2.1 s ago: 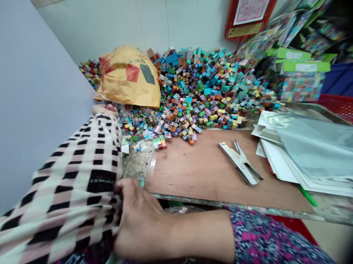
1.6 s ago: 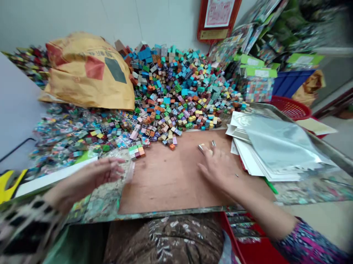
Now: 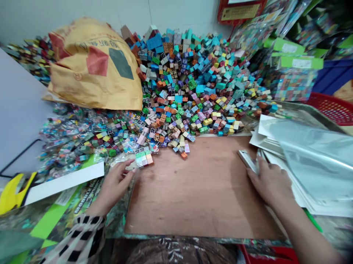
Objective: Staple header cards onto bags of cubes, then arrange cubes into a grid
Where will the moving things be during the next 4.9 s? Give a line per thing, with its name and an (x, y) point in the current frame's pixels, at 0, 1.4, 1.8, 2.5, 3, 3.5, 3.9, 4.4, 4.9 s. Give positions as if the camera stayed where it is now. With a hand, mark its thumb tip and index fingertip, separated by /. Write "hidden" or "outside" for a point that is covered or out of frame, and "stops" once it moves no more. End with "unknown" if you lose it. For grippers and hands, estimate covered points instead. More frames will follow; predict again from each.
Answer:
metal plier stapler: (255, 166) (259, 176) stops
flat grid of patterned cubes: (144, 158) (161, 174) (165, 178) (170, 186) (173, 187) (174, 187) (173, 191) stops
maroon cube with white streaks: hidden hidden hidden (180, 171) (191, 185) (186, 193) (187, 197) stops
left hand: (136, 169)/(135, 160) (160, 185)/(156, 162) (159, 186)/(165, 165) (168, 197)/(169, 174) (171, 197)/(172, 177) (172, 198)/(172, 181) (168, 175)/(164, 159) (151, 160)/(152, 157) (144, 137)/(141, 132)
right hand: (250, 166)/(259, 158) (161, 191)/(167, 168) (171, 190)/(170, 174) (181, 170)/(180, 173) (191, 185)/(191, 189) (186, 198)/(183, 194) (189, 194)/(190, 192) (188, 186)/(190, 190) (180, 183)/(184, 189)

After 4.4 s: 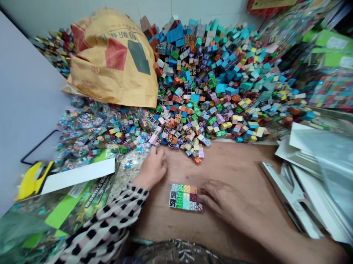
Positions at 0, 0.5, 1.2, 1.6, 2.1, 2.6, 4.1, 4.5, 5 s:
flat grid of patterned cubes: (184, 197) (184, 197) (184, 197) (184, 197) (184, 197) (184, 197) (185, 202) (187, 202) (188, 204)
maroon cube with white streaks: (199, 208) (199, 208) (199, 208) (199, 208) (199, 208) (199, 208) (201, 212) (205, 216) (205, 216)
strip of pale pink cubes: (155, 136) (156, 132) (153, 144) (179, 169) (182, 172) (189, 176) (185, 188) (194, 189) (194, 189)
left hand: (162, 161)/(163, 158) (156, 136)/(153, 130) (153, 148)/(151, 143) (173, 170)/(179, 169) (176, 175)/(180, 174) (180, 176)/(188, 170) (177, 215)/(182, 183) (178, 214)/(184, 185) (180, 221)/(185, 183)
right hand: (201, 195)/(203, 199) (193, 191)/(197, 197) (207, 188)/(207, 192) (193, 177)/(187, 165) (192, 175)/(190, 176) (200, 177)/(197, 179) (188, 216)/(181, 186) unknown

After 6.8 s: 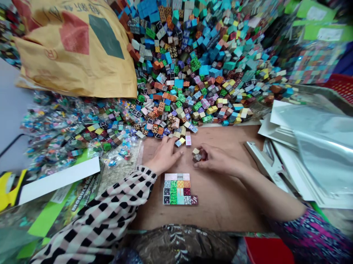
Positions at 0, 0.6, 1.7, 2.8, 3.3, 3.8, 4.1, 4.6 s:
flat grid of patterned cubes: (178, 190) (178, 190) (182, 190) (185, 190) (184, 190) (180, 189) stops
grey-brown speckled cube: (197, 158) (197, 158) (199, 182) (192, 187) stops
orange lava-pattern cube: (203, 155) hidden hidden (197, 171) (191, 177) stops
left hand: (180, 152)/(178, 140) (177, 186)/(179, 176) (181, 205)/(183, 178) (186, 205)/(194, 188) (180, 205)/(186, 177) (173, 193)/(167, 167) (171, 191)/(165, 169) (181, 153)/(181, 140)
right hand: (196, 163)/(195, 153) (195, 161)/(192, 160) (207, 180)/(193, 178) (198, 173)/(192, 174) (193, 199)/(184, 171) (186, 203)/(195, 172) (182, 204)/(191, 173) (193, 132)/(191, 120)

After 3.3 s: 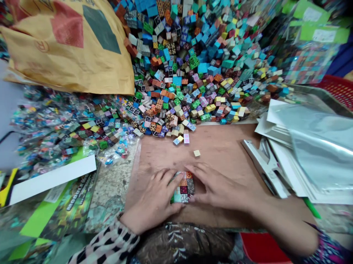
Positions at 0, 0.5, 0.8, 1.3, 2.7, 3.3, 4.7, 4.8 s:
cluster of pink, blue and brown cubes: (186, 137) (186, 137) (186, 137) (186, 137) (188, 141) (207, 182) (201, 194) (201, 194)
left hand: (178, 203)/(184, 175) (170, 191)/(164, 166) (168, 189)/(163, 167) (179, 152)/(179, 138) (176, 153)/(178, 141) (175, 208)/(175, 168) (173, 154)/(173, 142) (174, 150)/(175, 143)
right hand: (191, 196)/(182, 169) (184, 201)/(193, 170) (180, 202)/(189, 171) (191, 130)/(189, 118) (189, 148)/(182, 133) (208, 189)/(204, 174) (194, 154)/(193, 154) (190, 150)/(189, 151)

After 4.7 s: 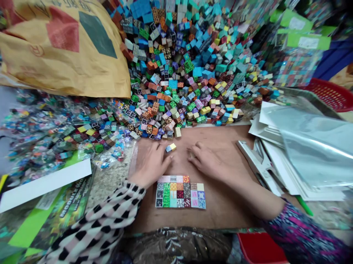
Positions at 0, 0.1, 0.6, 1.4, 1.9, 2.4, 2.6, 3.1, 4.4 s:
flat grid of patterned cubes: (180, 193) (180, 193) (180, 193) (184, 193) (185, 193) (188, 193) (187, 193) (180, 193) (180, 193)
beige cube: (191, 155) (190, 155) (185, 155) (197, 169) (205, 179) stops
blue and yellow cube pair: (170, 147) (171, 147) (178, 157) (198, 176) (196, 179) stops
left hand: (170, 156)/(170, 144) (170, 152)/(171, 145) (176, 159)/(179, 157) (176, 214)/(179, 172) (182, 213)/(185, 173) (187, 208)/(193, 179) (187, 209)/(194, 180) (168, 148)/(166, 137) (172, 161)/(175, 150)
right hand: (191, 156)/(189, 156) (187, 152)/(185, 153) (186, 157)/(179, 156) (204, 177)/(200, 179) (210, 174)/(199, 172) (193, 209)/(192, 175) (193, 210)/(191, 176) (179, 145)/(178, 133) (175, 155)/(173, 153)

